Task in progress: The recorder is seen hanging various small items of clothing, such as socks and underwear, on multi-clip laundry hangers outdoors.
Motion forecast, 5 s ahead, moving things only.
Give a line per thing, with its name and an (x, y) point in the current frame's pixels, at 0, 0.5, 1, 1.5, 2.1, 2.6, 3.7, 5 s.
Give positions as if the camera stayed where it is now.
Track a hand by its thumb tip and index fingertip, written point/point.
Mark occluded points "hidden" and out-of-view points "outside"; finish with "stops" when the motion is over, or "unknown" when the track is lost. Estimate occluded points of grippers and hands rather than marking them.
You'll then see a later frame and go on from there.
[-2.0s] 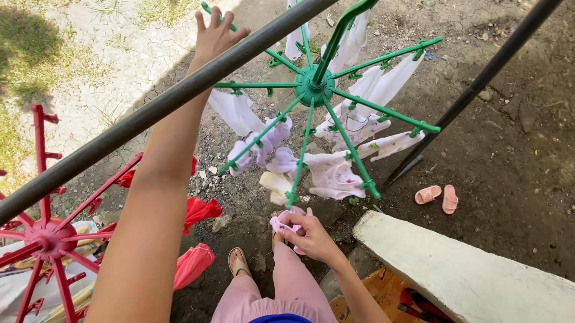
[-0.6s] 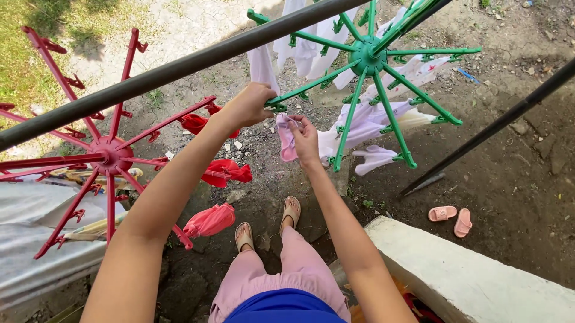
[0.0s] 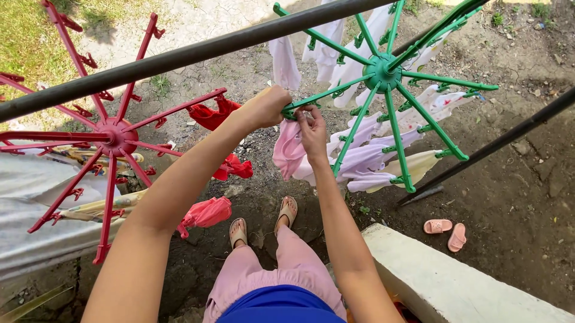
green multi-clip hanger: (383, 72) (381, 58) (393, 48) (393, 48) (393, 48) hidden hidden hidden
small pink garment: (288, 148) (252, 82) (252, 82) (252, 82) hidden hidden hidden hidden
white underwear with blue print: hidden outside outside outside outside outside (70, 306) outside
left hand: (279, 114)/(281, 109) (269, 108)/(281, 88) (217, 130)/(210, 92) (29, 258)/(25, 247) outside outside outside outside
right hand: (298, 112)/(298, 109) (293, 147)/(301, 138) (264, 143)/(274, 129) (65, 233)/(52, 217) outside outside outside outside

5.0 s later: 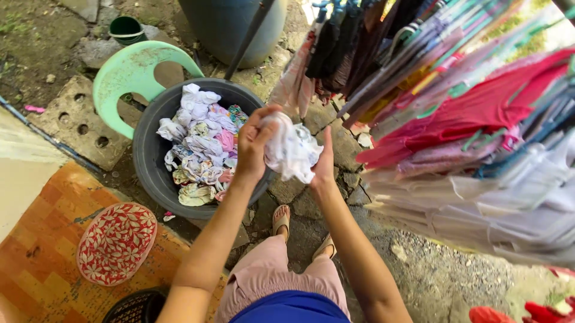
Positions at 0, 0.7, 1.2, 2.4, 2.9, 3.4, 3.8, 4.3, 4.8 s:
white underwear with blue print: (291, 148) (364, 153) (376, 168) (407, 184) (366, 174) (404, 194) (412, 228) (474, 286) outside
left hand: (286, 132)/(289, 118) (343, 140)/(351, 159) (358, 150)/(363, 161) (367, 140)/(370, 144) (355, 128)/(360, 131) (334, 149)/(330, 157) (395, 183)/(398, 201) (430, 262)/(440, 258) (485, 286)/(489, 285)
right hand: (329, 126)/(293, 127) (362, 134)/(353, 134) (415, 142)/(392, 158) (479, 211)/(443, 181) (383, 195)/(393, 183) (427, 202)/(450, 196) (431, 236)/(429, 228) (469, 299)/(462, 301) outside

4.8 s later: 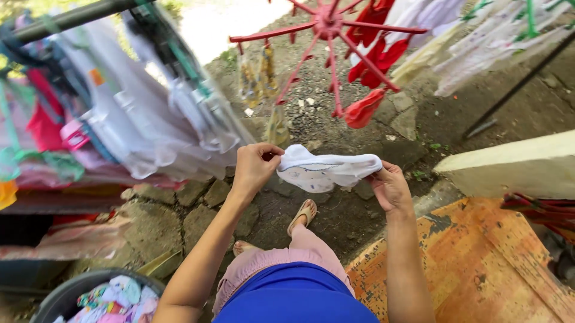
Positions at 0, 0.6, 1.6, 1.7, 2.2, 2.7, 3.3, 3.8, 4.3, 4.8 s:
green multi-clip hanger: (530, 18) (530, 18) (530, 18) (530, 18) (530, 18) (530, 18) outside (490, 0) outside outside
white underwear with blue print: (325, 169) (513, 96) outside outside outside outside outside outside outside outside
left hand: (278, 156)/(280, 150) (368, 118)/(359, 110) (475, 42)/(494, 15) (472, 42)/(495, 20) (489, 33)/(485, 32) outside outside outside outside outside
right hand: (375, 163)/(369, 160) (491, 155)/(470, 132) (516, 126)/(527, 115) (518, 121)/(529, 111) outside outside (544, 32)/(539, 35) (496, 8)/(489, 11) outside outside

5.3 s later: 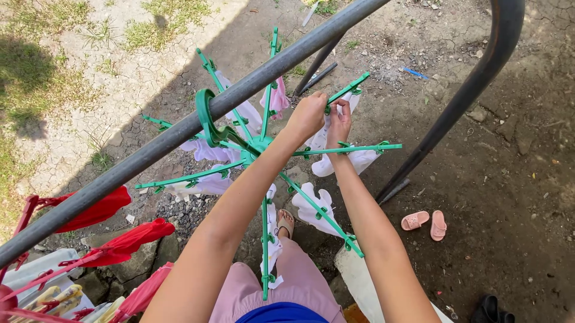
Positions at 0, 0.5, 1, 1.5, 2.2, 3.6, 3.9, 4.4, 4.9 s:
green multi-clip hanger: (261, 151) (239, 133) stops
white underwear with blue print: (322, 133) (298, 115) (298, 115) hidden hidden hidden hidden hidden hidden
left hand: (321, 108)/(322, 103) (319, 122)/(319, 89) (176, 227)/(181, 213) outside outside outside outside outside outside
right hand: (334, 104)/(334, 102) (319, 134)/(323, 119) (320, 161)/(317, 145) outside outside outside outside outside outside

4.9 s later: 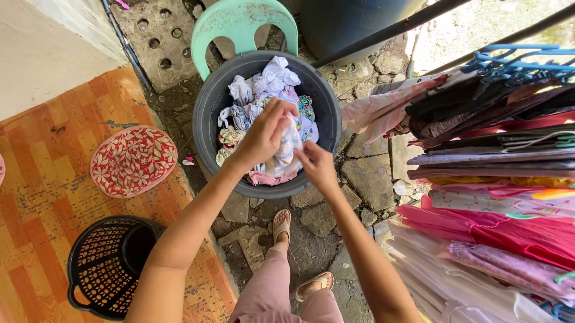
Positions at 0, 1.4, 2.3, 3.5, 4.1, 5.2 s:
white underwear with pastel pattern: (285, 146) (388, 176) (391, 191) (403, 312) outside outside
left hand: (290, 119)/(293, 116) (420, 213)/(405, 197) (394, 224)/(386, 221) outside outside outside
right hand: (296, 150)/(296, 149) (448, 208)/(427, 170) (419, 189)/(405, 204) outside outside outside

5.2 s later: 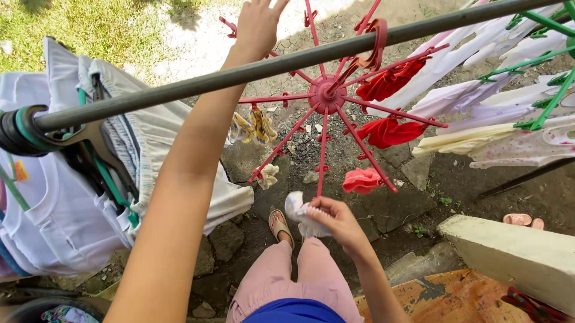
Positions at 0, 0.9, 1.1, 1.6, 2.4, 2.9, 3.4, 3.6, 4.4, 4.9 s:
red multi-clip hanger: (327, 93) (320, 129) (321, 122) (315, 101) (314, 108) (316, 110) (318, 105) (316, 102) (330, 104) (330, 104)
white underwear with pastel pattern: (305, 215) (313, 244) (348, 255) (375, 222) (250, 196) (252, 224) (252, 219) (250, 228) (208, 251) hidden
left hand: (277, 16)/outside (231, 87)/(245, 70) (217, 96)/(233, 75) (214, 144)/(215, 134) (247, 196)/(242, 190) (245, 200)/(240, 193) (246, 201)/(242, 191) (251, 204)/(244, 190) (191, 300)/(178, 286) outside
right hand: (310, 212)/(307, 210) (299, 259)/(301, 259) (346, 248)/(341, 249) (374, 218)/(373, 215) (262, 193)/(259, 191) (256, 196)/(254, 193) (255, 191)/(253, 187) (258, 196)/(259, 186) (229, 280)/(227, 277) outside

